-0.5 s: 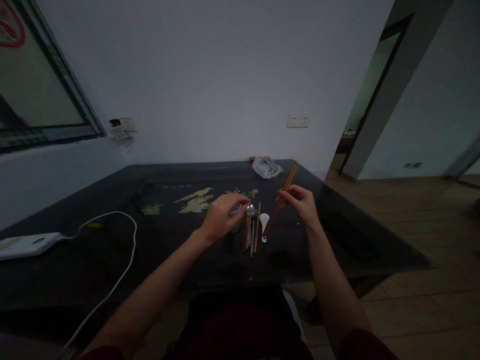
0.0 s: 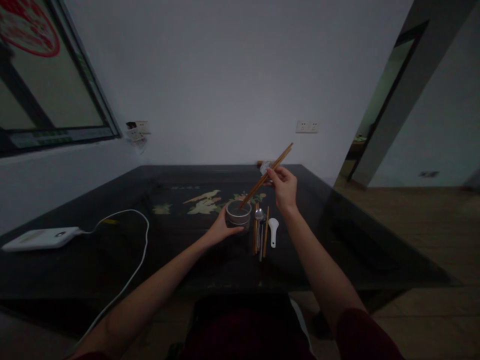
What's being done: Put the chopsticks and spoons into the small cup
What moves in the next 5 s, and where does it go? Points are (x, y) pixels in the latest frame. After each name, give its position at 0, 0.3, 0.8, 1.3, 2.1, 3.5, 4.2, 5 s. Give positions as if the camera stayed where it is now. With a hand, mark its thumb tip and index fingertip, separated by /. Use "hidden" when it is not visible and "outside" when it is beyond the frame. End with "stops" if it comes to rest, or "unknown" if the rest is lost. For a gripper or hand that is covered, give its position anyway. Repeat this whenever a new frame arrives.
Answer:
pair of wooden chopsticks: (266, 175) (242, 184) (240, 190) stops
left hand: (243, 228)/(234, 202) (242, 227)/(236, 207) (241, 225)/(237, 207) (242, 226)/(237, 208) (242, 226)/(237, 207) (241, 224)/(236, 206) (241, 225)/(235, 205) (263, 239)/(266, 233)
right hand: (267, 168)/(267, 172) (237, 181)/(241, 183) (236, 190)/(239, 192) (235, 191)/(238, 194) (236, 191)/(239, 193) (258, 192)/(258, 195) (272, 207)/(271, 210) (272, 210)/(271, 211)

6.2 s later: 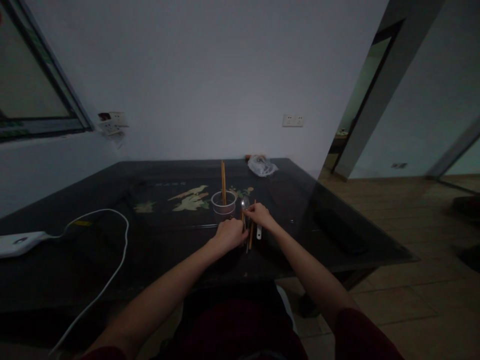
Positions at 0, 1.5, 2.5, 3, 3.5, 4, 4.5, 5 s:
pair of wooden chopsticks: (243, 219) (243, 219) (243, 223) (242, 222) (241, 222) (242, 216) (251, 201) (235, 196)
large metal spoon: (247, 217) (269, 213) stops
left hand: (247, 229)/(240, 231) (277, 236)/(273, 230) (243, 224)/(238, 226) (242, 228)/(237, 228) (242, 230)/(235, 229) (241, 225)/(236, 225) (249, 221)/(243, 221) (225, 190)/(225, 187)
right hand: (244, 211)/(246, 216) (268, 219)/(274, 222) (242, 213)/(243, 216) (244, 216)/(245, 217) (244, 216)/(244, 218) (246, 210)/(247, 214) (246, 199)/(247, 208) (229, 198)/(236, 208)

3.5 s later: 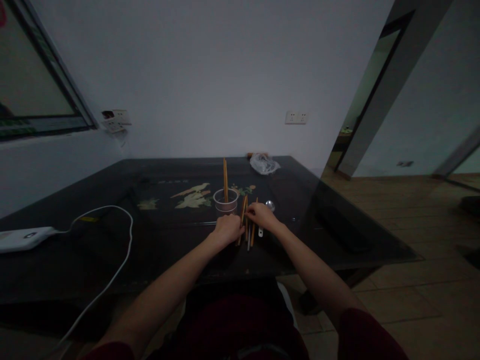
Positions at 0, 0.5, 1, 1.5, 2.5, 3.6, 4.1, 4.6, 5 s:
pair of wooden chopsticks: (243, 219) (244, 214) (252, 199) (236, 194) (228, 205) (217, 194) (210, 155) (218, 176) (220, 179)
left hand: (244, 227)/(237, 226) (243, 223)/(238, 223) (251, 219)/(245, 218) (227, 188)/(228, 185) (228, 198)/(227, 197) (216, 185)/(215, 186) (209, 144)/(208, 148) (219, 169)/(219, 172) (221, 174)/(220, 179)
right hand: (246, 214)/(247, 215) (248, 207)/(249, 212) (248, 197)/(249, 205) (232, 195)/(238, 206) (225, 210)/(226, 216) (234, 198)/(231, 200) (225, 211)/(236, 186) (222, 217)/(229, 189) (223, 217)/(229, 196)

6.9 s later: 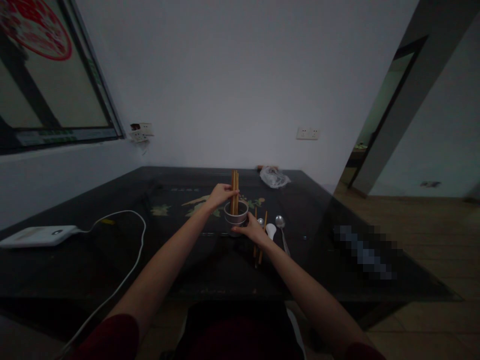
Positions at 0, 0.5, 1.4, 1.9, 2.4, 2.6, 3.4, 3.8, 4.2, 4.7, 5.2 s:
left hand: (241, 191)/(239, 193) (241, 191)/(237, 193) (238, 191)/(235, 193) (233, 192)/(231, 197) (232, 193)/(231, 196) (231, 191)/(230, 193) (225, 202)/(233, 208) (223, 204)/(231, 209) (211, 196)/(213, 193) (259, 241)/(255, 244) (259, 241)/(253, 243)
right hand: (232, 229)/(238, 213) (232, 230)/(237, 212) (232, 230)/(238, 213) (232, 230)/(238, 214) (232, 229)/(238, 212) (232, 230)/(238, 212) (232, 231)/(238, 213) (232, 232)/(237, 213) (244, 225)/(248, 208) (256, 218)/(253, 215) (249, 224)/(241, 216)

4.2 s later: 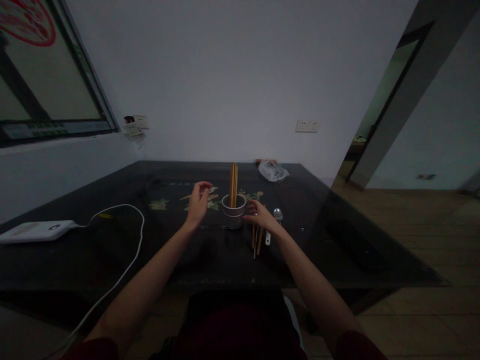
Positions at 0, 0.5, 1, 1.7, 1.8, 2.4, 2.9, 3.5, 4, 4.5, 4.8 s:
pair of wooden chopsticks: (260, 235) (260, 235) (260, 235) (260, 235) (260, 235) (260, 228) (260, 221) (264, 213) (261, 205) stops
left hand: (209, 189)/(211, 187) (257, 233)/(253, 236) (257, 233)/(251, 235) (253, 235)/(248, 236) (252, 236)/(247, 236) (252, 235)/(248, 238) (254, 234)/(250, 238) (257, 224)/(253, 234) (259, 220)/(258, 225) (260, 223)/(257, 223) (257, 226)/(256, 226)
right hand: (243, 218)/(246, 201) (255, 211)/(251, 208) (247, 217)/(240, 209) (247, 218)/(239, 210) (249, 215)/(242, 210) (261, 218)/(265, 217) (261, 219)/(263, 219) (264, 207)/(266, 213) (259, 198)/(263, 204) (257, 199)/(261, 202) (257, 199)/(260, 200)

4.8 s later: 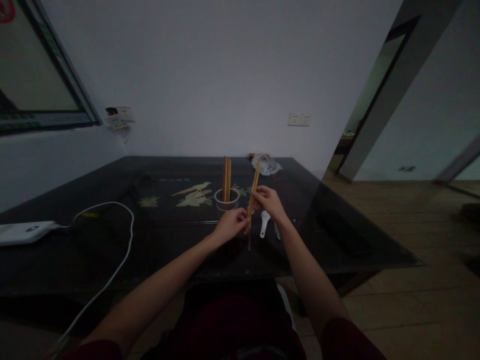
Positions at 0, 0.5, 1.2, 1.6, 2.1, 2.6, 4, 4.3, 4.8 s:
pair of wooden chopsticks: (253, 196) (246, 196) (248, 197) (250, 197) (253, 193) (252, 200) (234, 171) (233, 176) (232, 179)
left hand: (250, 219)/(250, 219) (246, 222)/(246, 218) (246, 224)/(248, 221) (245, 225)/(247, 220) (243, 217)/(241, 218) (228, 210)/(220, 187) (230, 218)/(228, 199) stops
right hand: (250, 192)/(253, 193) (242, 202)/(244, 202) (246, 197)/(245, 192) (247, 196)/(247, 196) (249, 194)/(249, 196) (251, 191)/(251, 194) (230, 166)/(233, 171) (229, 173)/(232, 177) (228, 178)/(232, 180)

